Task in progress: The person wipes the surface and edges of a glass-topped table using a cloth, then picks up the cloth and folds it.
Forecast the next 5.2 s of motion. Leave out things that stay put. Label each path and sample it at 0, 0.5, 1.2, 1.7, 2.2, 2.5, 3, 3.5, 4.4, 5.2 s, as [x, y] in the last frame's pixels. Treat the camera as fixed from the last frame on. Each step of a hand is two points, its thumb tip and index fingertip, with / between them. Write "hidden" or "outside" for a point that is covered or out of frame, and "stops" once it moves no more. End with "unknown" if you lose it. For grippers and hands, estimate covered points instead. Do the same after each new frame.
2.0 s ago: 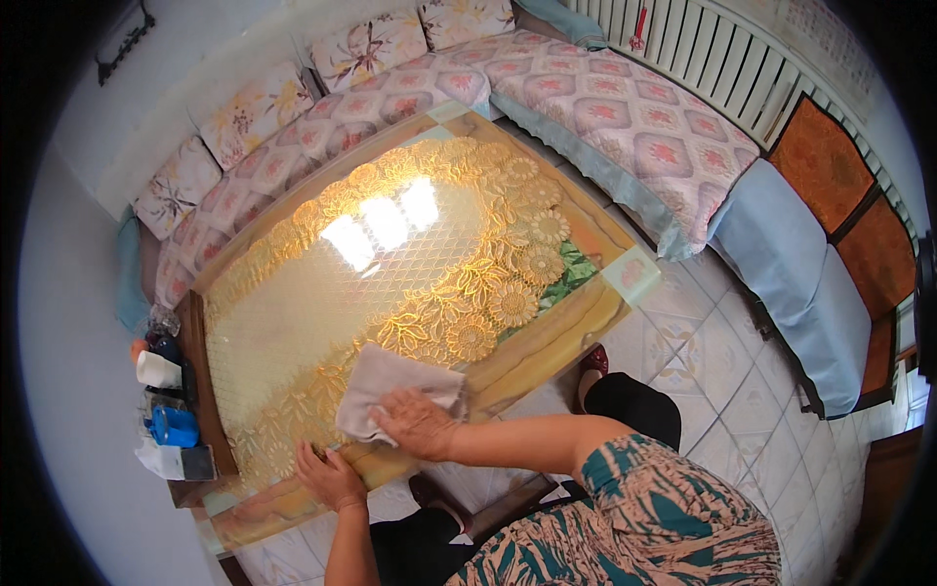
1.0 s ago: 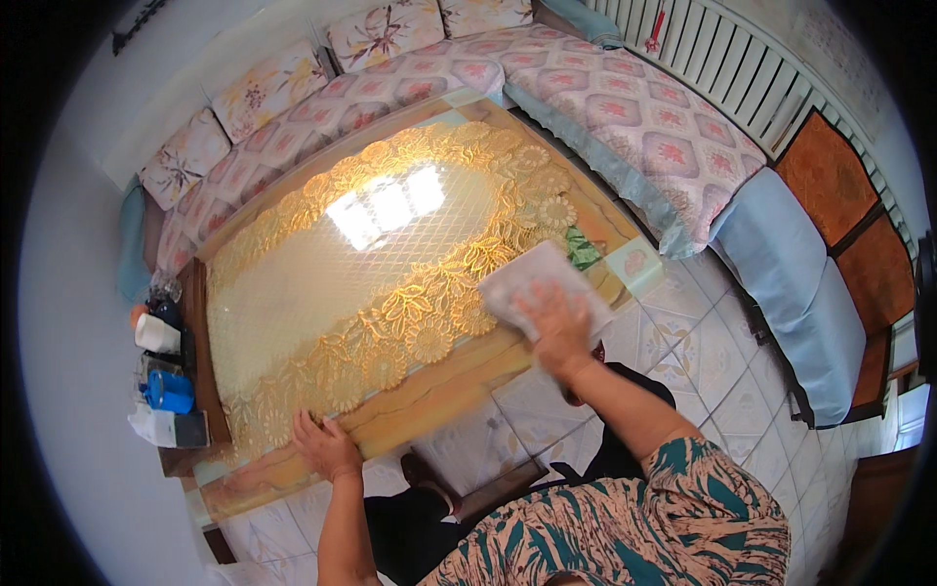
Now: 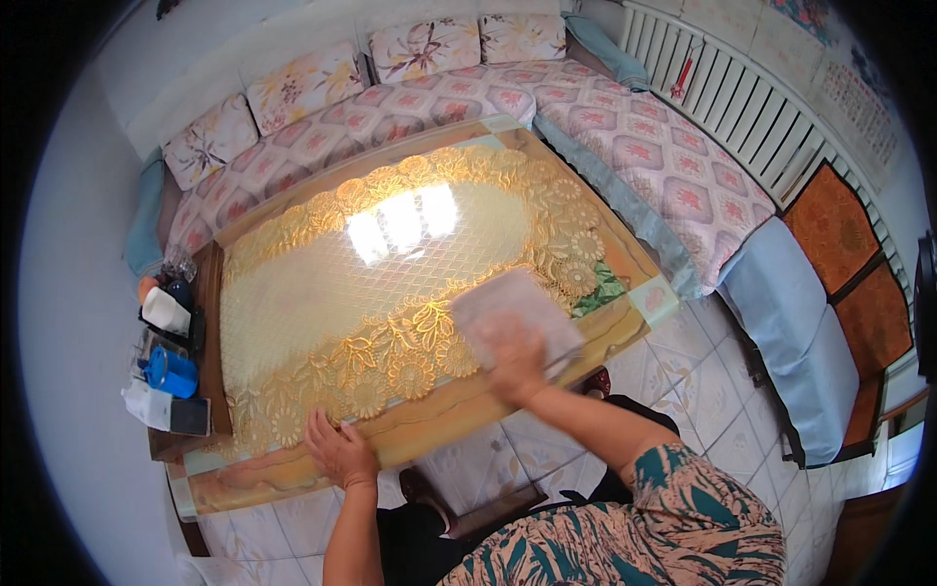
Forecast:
pale pinkish-gray cloth: [514, 322] [419, 257] [602, 269] [491, 376] [559, 337] [443, 393] [428, 407] [429, 391] [411, 413] [231, 477]
left hand: [345, 426]/[321, 410] [340, 437]/[318, 421] [343, 427]/[320, 412] [354, 428]/[327, 410] [423, 504]/[406, 483] [422, 459]/[399, 435] [404, 426]/[396, 394] [453, 410]/[427, 380] [425, 431]/[410, 407] [243, 487]/[224, 471]
right hand: [494, 357]/[482, 329] [414, 287]/[403, 265] [592, 304]/[588, 271] [501, 410]/[474, 389] [554, 377]/[543, 355] [444, 436]/[434, 413] [545, 400]/[558, 375] [556, 390]/[552, 371] [568, 383]/[564, 370] [485, 433]/[472, 400]

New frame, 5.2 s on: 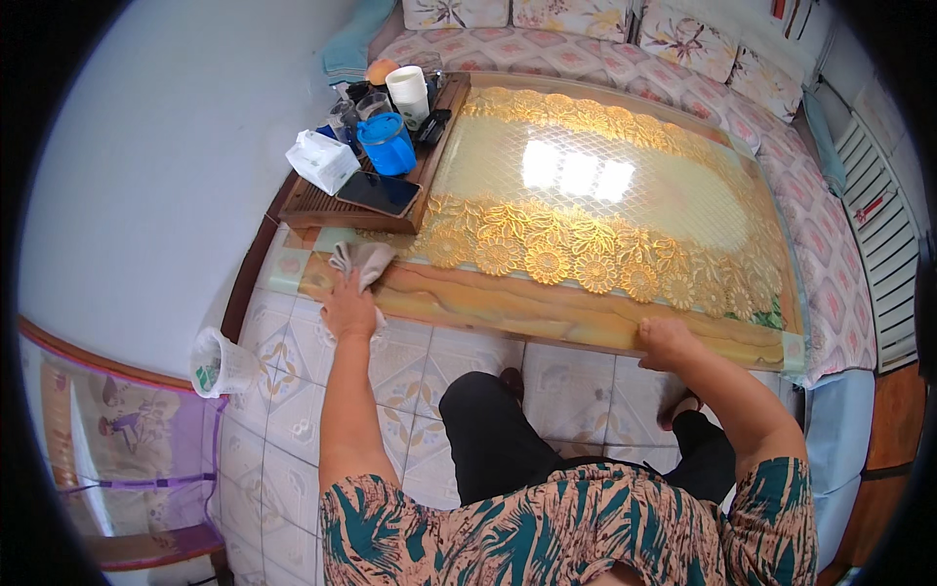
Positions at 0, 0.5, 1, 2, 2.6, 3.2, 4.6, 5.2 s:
pale pinkish-gray cloth: [359, 278] [287, 270] [268, 270] [421, 286] [428, 242] [680, 302] [493, 243] [707, 292]
left hand: [366, 294]/[355, 269] [297, 281]/[286, 268] [279, 277]/[266, 273] [432, 306]/[418, 275] [441, 255]/[423, 229] [681, 326]/[690, 298] [505, 253]/[484, 231] [704, 312]/[709, 280]
right hand: [642, 366]/[646, 334] [648, 373]/[654, 343] [648, 365]/[653, 352] [651, 364]/[662, 336] [723, 381]/[735, 361] [725, 380]/[734, 368] [720, 375]/[725, 363] [724, 368]/[724, 362]

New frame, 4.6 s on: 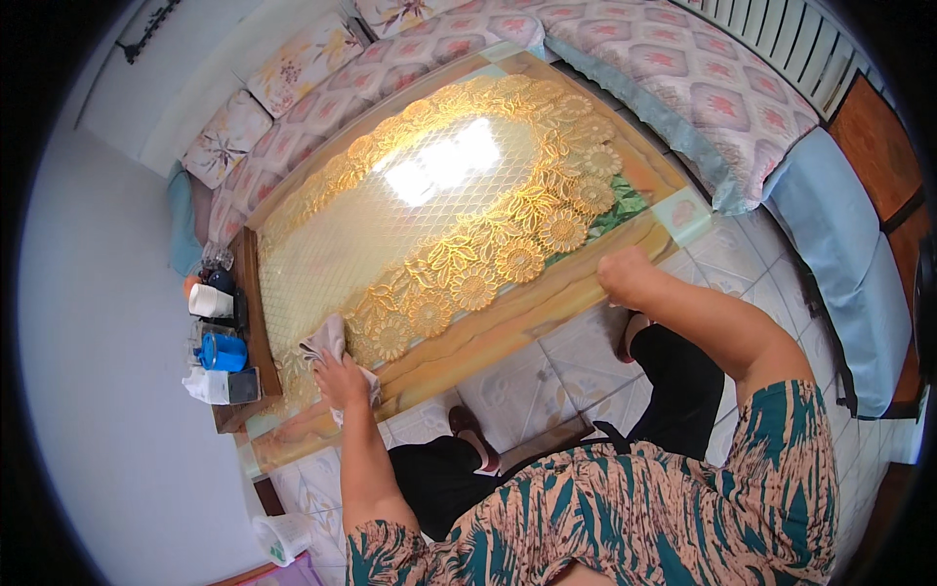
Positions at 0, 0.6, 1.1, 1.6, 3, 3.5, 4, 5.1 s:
pale pinkish-gray cloth: [334, 356] [534, 240] [346, 381] [504, 297] [619, 220] [511, 285] [506, 167] [648, 197]
left hand: [346, 357]/[323, 351] [545, 262]/[528, 226] [365, 386]/[339, 371] [507, 300]/[472, 284] [451, 306]/[429, 284] [446, 306]/[424, 288] [439, 313]/[417, 294] [443, 306]/[420, 288]
right hand: [617, 302]/[614, 285] [616, 292]/[614, 285] [609, 294]/[609, 273] [555, 328]/[566, 325] [628, 258]/[628, 229] [536, 321]/[524, 294] [527, 185]/[521, 170] [656, 236]/[655, 211]

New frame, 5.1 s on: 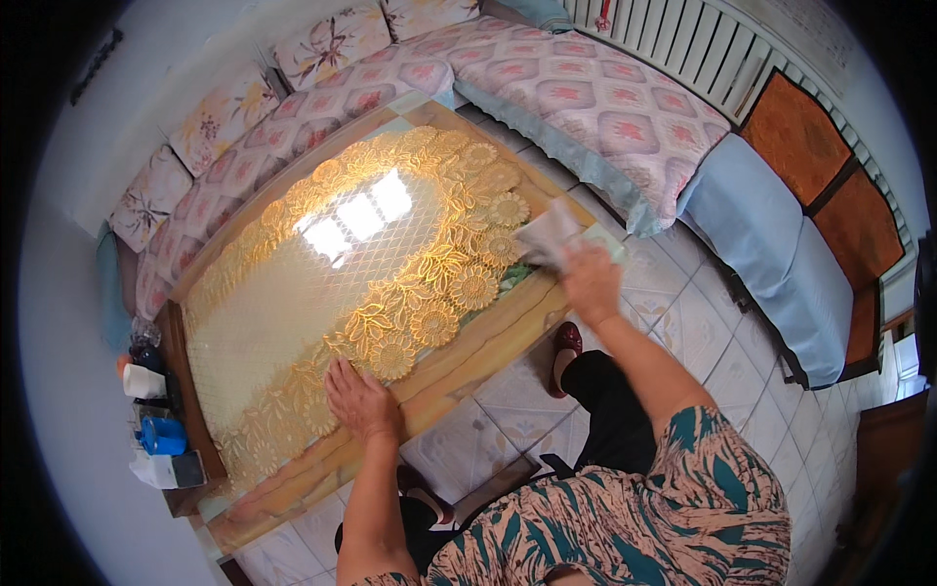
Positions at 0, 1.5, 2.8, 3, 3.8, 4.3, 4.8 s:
pale pinkish-gray cloth: [556, 239] [458, 322] [542, 227] [416, 357] [373, 384] [443, 250] [288, 438]
left hand: [366, 375]/[341, 359] [371, 376]/[342, 359] [373, 377]/[344, 361] [368, 374]/[340, 358] [271, 465]/[252, 465] [273, 471]/[252, 469] [275, 474]/[254, 470]
right hand: [569, 276]/[566, 252] [482, 366]/[469, 326] [550, 263]/[544, 239] [459, 377]/[436, 356] [406, 405]/[387, 383] [461, 279]/[452, 250] [313, 431]/[293, 415]

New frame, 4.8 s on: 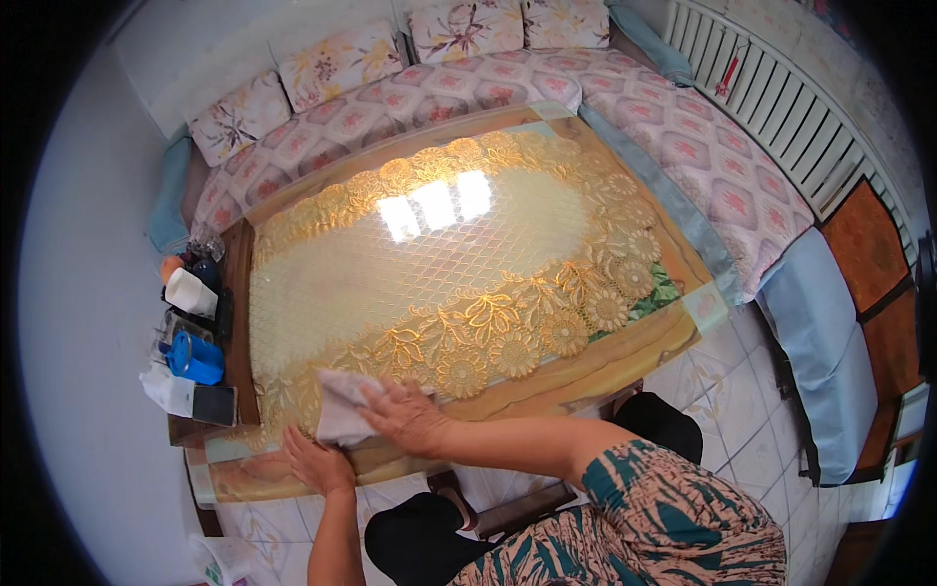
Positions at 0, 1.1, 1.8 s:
pale pinkish-gray cloth: [356, 406] [554, 352] [565, 348]
left hand: [316, 438]/[292, 427] [320, 425]/[296, 417] [391, 463]/[353, 445]
right hand: [388, 406]/[370, 383] [569, 393]/[569, 363] [571, 392]/[574, 359]

